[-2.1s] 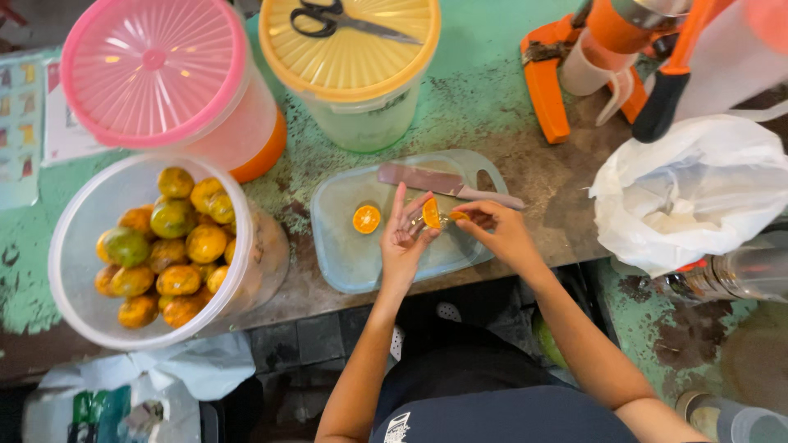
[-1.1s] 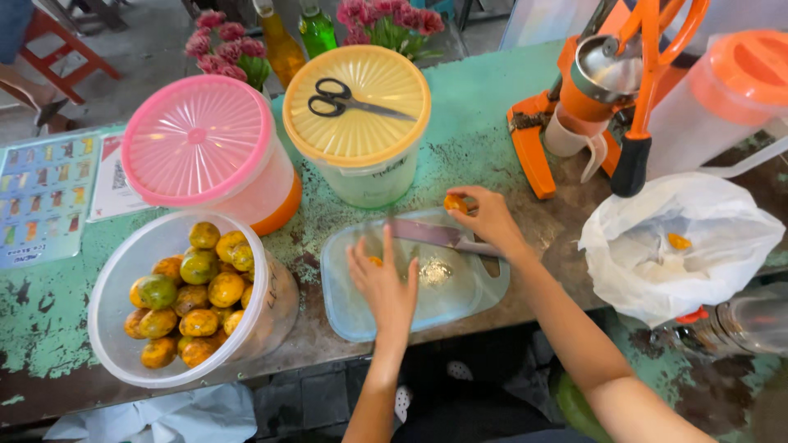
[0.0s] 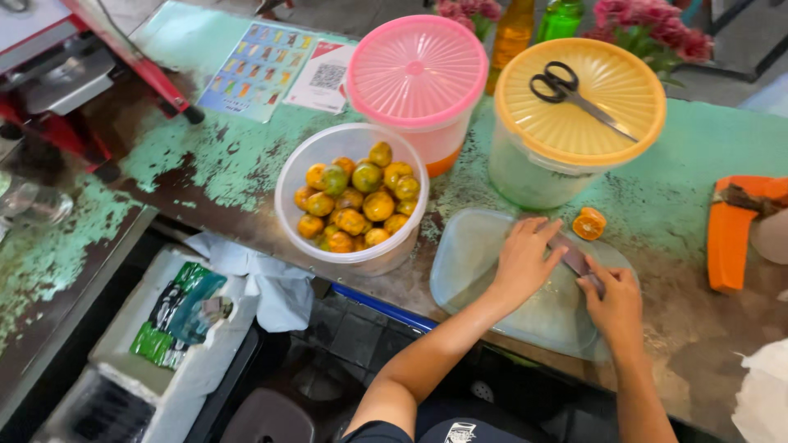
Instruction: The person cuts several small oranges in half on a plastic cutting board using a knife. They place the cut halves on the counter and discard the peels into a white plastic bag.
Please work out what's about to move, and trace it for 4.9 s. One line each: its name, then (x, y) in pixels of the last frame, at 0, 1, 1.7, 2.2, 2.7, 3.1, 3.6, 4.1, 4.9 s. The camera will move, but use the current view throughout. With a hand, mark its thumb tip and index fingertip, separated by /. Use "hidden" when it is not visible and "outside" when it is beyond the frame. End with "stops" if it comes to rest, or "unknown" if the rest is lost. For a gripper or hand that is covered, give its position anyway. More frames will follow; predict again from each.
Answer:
purple knife: (576, 261) (529, 267) (528, 273) (522, 268) (508, 250) (507, 246) (526, 266) (503, 277) (598, 243)
small green orange: hidden (494, 255) (513, 261) (507, 260) (509, 263) (512, 265) (497, 253) (494, 246) (566, 217)
orange half: hidden hidden hidden hidden hidden hidden (530, 248) (530, 248) (591, 227)
left hand: (564, 249)/(559, 218) (504, 272)/(495, 241) (512, 261)/(508, 247) (511, 258)/(509, 246) (508, 257)/(504, 247) (509, 258)/(505, 248) (486, 244)/(487, 227) (449, 244)/(436, 222) (483, 252)/(459, 226)
right hand: (581, 282)/(588, 260) (541, 300)/(543, 297) (534, 303)/(544, 296) (531, 299)/(539, 291) (519, 280)/(527, 272) (514, 286)/(523, 275) (537, 292)/(547, 297) (521, 303)/(533, 303) (623, 259)/(639, 259)

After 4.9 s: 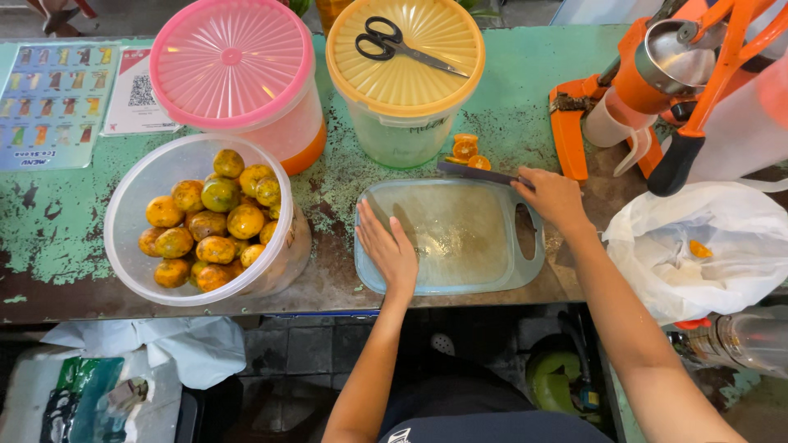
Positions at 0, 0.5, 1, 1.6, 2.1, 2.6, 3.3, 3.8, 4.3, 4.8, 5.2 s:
purple knife: (490, 176) (469, 201) (423, 213) (313, 151) (363, 143) (431, 195) (465, 228) (462, 232) (461, 231) (471, 221) (481, 228)
small yellow-green orange: hidden hidden hidden (258, 204) (322, 203) (404, 212) (444, 224) (443, 224) (443, 222) (447, 218) (457, 214)
left hand: (392, 218)/(361, 201) (396, 227)/(395, 200) (239, 191)/(215, 169) (282, 196)/(238, 189) (336, 211)/(290, 193) (421, 221)/(397, 200) (441, 227)/(437, 216) (439, 228)/(436, 212) (441, 229)/(433, 209) (427, 219)/(419, 197) (452, 228)/(440, 203)
right hand: (513, 184)/(524, 180) (496, 207)/(501, 197) (444, 223)/(451, 219) (303, 187)/(309, 188) (344, 187)/(355, 186) (451, 230)/(459, 214) (478, 258)/(487, 255) (474, 260)/(482, 259) (475, 260)/(484, 257) (480, 252)/(491, 251) (487, 253)/(497, 252)

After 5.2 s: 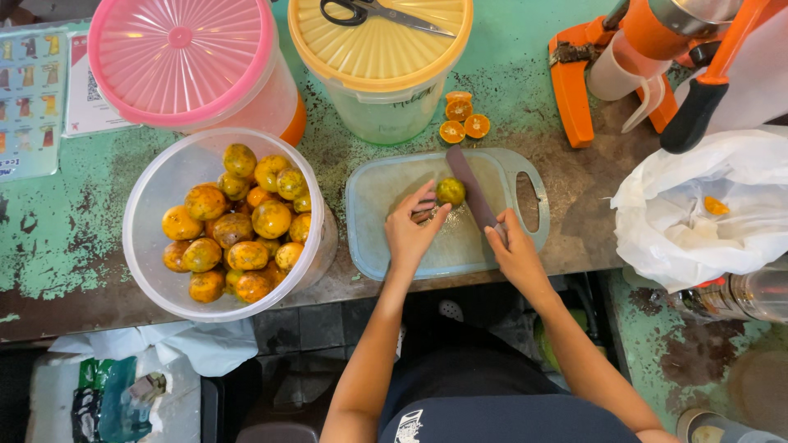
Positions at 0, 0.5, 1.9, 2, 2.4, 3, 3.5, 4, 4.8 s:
purple knife: (478, 203) (479, 204) (464, 204) (460, 204) (456, 199) (435, 178) (452, 197) (435, 224) (483, 137)
small yellow-green orange: (451, 191) (462, 189) (440, 193) (438, 191) (436, 188) (438, 188) (431, 190) (426, 198) (438, 134)
orange half: hidden hidden hidden hidden hidden hidden (457, 177) (457, 177) (465, 129)
left hand: (447, 206)/(432, 180) (471, 198)/(451, 173) (438, 191)/(429, 183) (439, 189)/(428, 185) (440, 188)/(428, 188) (439, 192)/(428, 191) (424, 191)/(417, 178) (365, 215)/(359, 187) (394, 216)/(383, 189)
right hand: (486, 229)/(496, 227) (486, 231)/(495, 227) (476, 233)/(485, 230) (475, 237)/(481, 232) (470, 234)/(478, 227) (453, 212)/(459, 205) (468, 230)/(477, 221) (464, 248)/(470, 234) (506, 140)/(511, 130)

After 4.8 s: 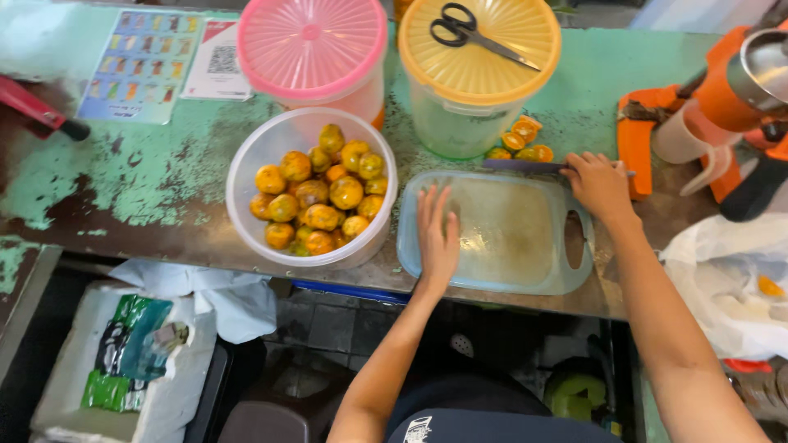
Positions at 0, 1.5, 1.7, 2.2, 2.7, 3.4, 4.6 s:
purple knife: (542, 166) (506, 222) (509, 220) (498, 218) (491, 209) (500, 196) (533, 185)
small yellow orange: hidden (476, 215) (478, 215) (476, 222) (475, 227) (468, 219) (486, 170)
orange half: hidden hidden hidden hidden hidden (516, 204) (531, 172)
left hand: (451, 212)/(447, 186) (494, 222)/(483, 202) (485, 213)/(482, 202) (486, 211)/(481, 201) (485, 209)/(482, 200) (471, 203)/(468, 189) (465, 219)/(477, 201)
right hand: (563, 173)/(570, 165) (515, 251)/(519, 231) (518, 253)/(523, 241) (512, 253)/(520, 241) (502, 242)/(508, 234) (515, 227)/(524, 225) (554, 193)/(562, 186)

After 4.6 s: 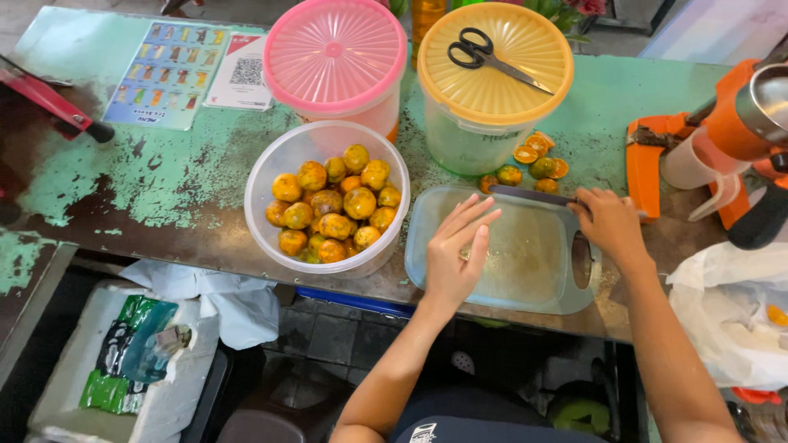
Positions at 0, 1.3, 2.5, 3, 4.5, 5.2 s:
purple knife: (548, 199) (526, 230) (529, 242) (530, 244) (517, 233) (502, 215)
small orange: hidden (501, 224) (473, 218) (490, 224) (500, 218) (499, 219)
left hand: (483, 228)/(496, 211) (511, 236)/(502, 210) (474, 217)/(472, 202) (501, 233)/(493, 207) (503, 217)/(495, 202) (502, 223)/(494, 206)
right hand: (569, 208)/(577, 201) (533, 262)/(537, 268) (534, 278)/(530, 281) (535, 277)/(534, 270) (518, 268)/(522, 253) (506, 243)/(511, 232)

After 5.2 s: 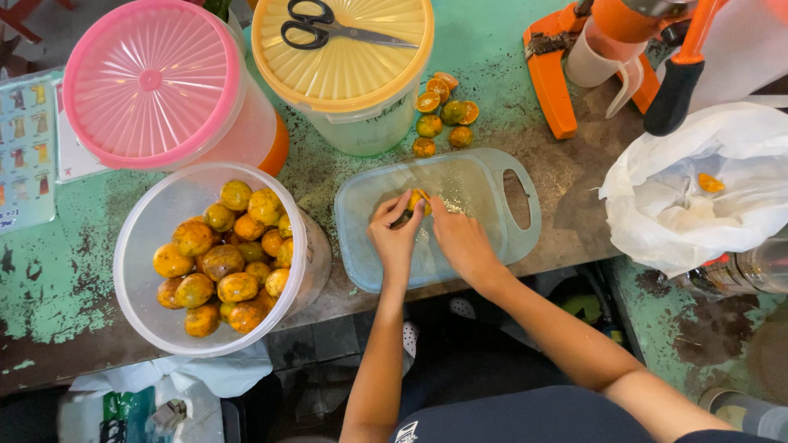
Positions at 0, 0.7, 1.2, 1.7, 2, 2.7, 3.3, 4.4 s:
purple knife: (422, 194) (429, 211) (481, 177) (471, 171) (757, 166) (546, 177) (479, 148) (391, 216)
small orange: (419, 202) (419, 210) (413, 206) (426, 206) (568, 200) (447, 137) (433, 142) (433, 142)
cut orange piece: hidden (440, 192) (440, 192) (450, 204) (674, 184) (709, 192) stops
left hand: (422, 205)/(409, 191) (420, 212)/(409, 194) (420, 211)/(403, 188) (431, 218)/(414, 191) (574, 219)/(565, 182) (451, 143)/(435, 116) (439, 165)/(420, 139) (268, 222)/(235, 200)
right hand: (436, 221)/(437, 208) (450, 245)/(451, 232) (463, 213)/(476, 204) (452, 210)/(462, 209) (674, 197)/(686, 197) (530, 218)/(535, 219) (476, 169)/(488, 159) (399, 251)/(404, 233)

